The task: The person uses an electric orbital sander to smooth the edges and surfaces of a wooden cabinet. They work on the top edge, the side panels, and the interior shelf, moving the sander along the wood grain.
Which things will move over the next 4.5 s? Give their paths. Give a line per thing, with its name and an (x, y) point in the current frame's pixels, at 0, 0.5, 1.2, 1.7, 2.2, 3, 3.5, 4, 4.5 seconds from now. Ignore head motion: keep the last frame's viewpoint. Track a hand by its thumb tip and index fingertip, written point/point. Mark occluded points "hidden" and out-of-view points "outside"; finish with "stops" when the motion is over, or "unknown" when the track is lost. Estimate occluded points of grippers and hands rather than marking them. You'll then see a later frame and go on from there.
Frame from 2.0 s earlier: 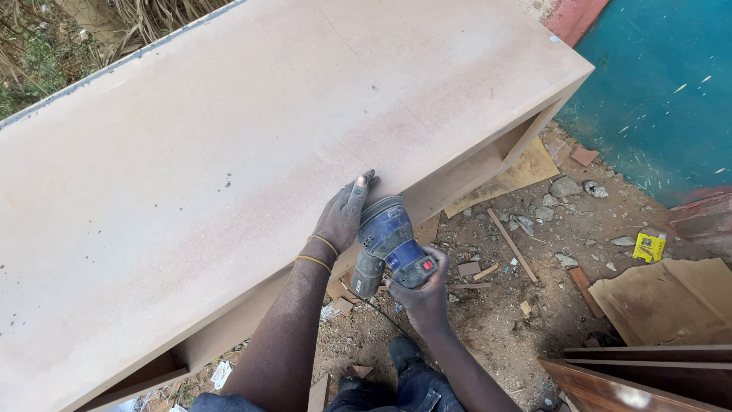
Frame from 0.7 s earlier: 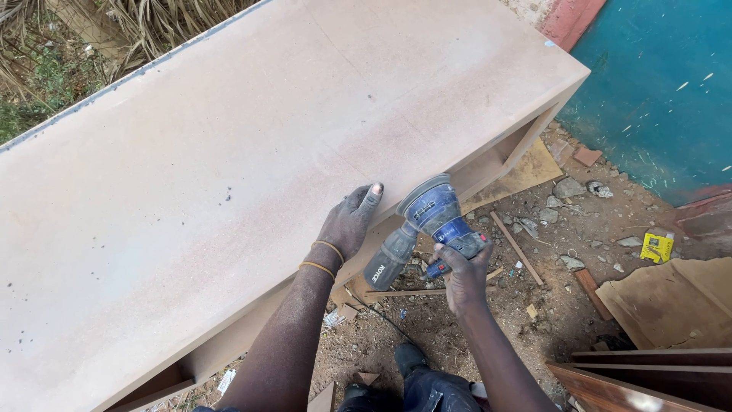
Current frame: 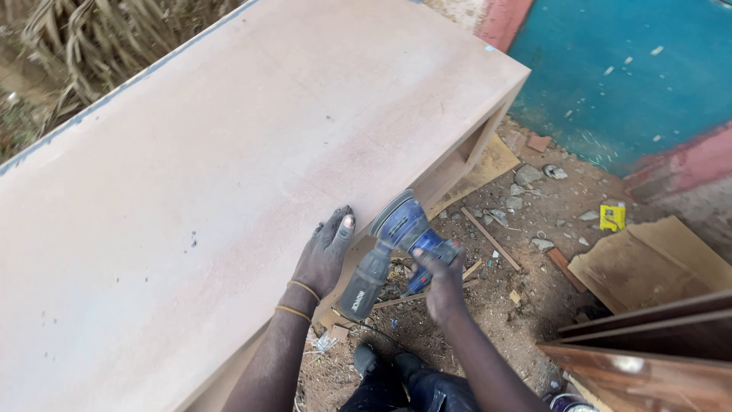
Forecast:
blue and grey orbital sander: (408, 231) (412, 229) (502, 138) (489, 148) (481, 157) (485, 149) (510, 124) (519, 114) (547, 81)
left hand: (355, 211)/(349, 208) (398, 182)/(391, 168) (460, 107)/(460, 113) (462, 102)/(461, 111) (457, 108)/(460, 112) (460, 119)/(460, 112) (487, 125)/(468, 101) (497, 124)/(478, 95) (511, 85)/(485, 66)
right hand: (415, 253)/(442, 244) (420, 246)/(447, 241) (513, 153)/(538, 152) (503, 161)/(523, 161) (494, 172)/(511, 172) (500, 165)/(517, 164) (528, 136)/(542, 137) (537, 126)/(551, 126) (569, 92)/(584, 93)

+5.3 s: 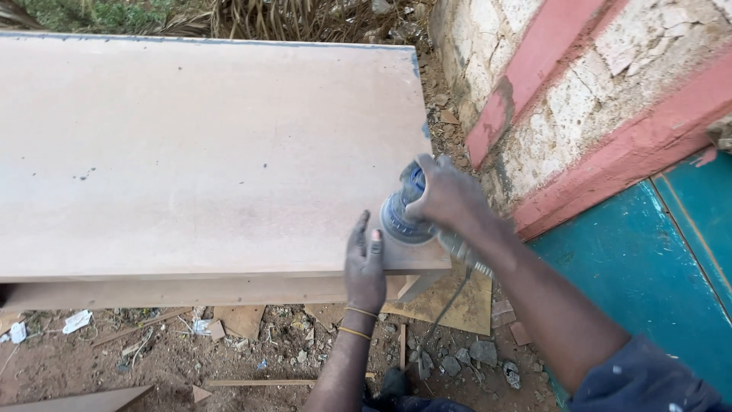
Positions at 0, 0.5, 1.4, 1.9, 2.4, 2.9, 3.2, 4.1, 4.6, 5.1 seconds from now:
blue and grey orbital sander: (412, 206) (416, 189) (424, 187) (423, 189) (428, 191) (437, 207) (435, 205) (432, 195) (429, 208) (430, 211)
left hand: (374, 227)/(369, 211) (425, 221)/(393, 186) (446, 202)/(393, 187) (439, 208)/(392, 193) (444, 210)/(397, 197) (450, 232)/(405, 216) (441, 233)/(405, 218) (440, 216)/(400, 208) (444, 226)/(395, 213) (445, 230)/(396, 216)
right hand: (406, 212)/(416, 168) (425, 199)/(407, 160) (441, 190)/(407, 162) (435, 198)/(407, 162) (439, 200)/(414, 161) (451, 221)/(426, 181) (442, 218)/(425, 178) (442, 205)/(422, 169) (443, 218)/(421, 180) (441, 222)/(419, 182)

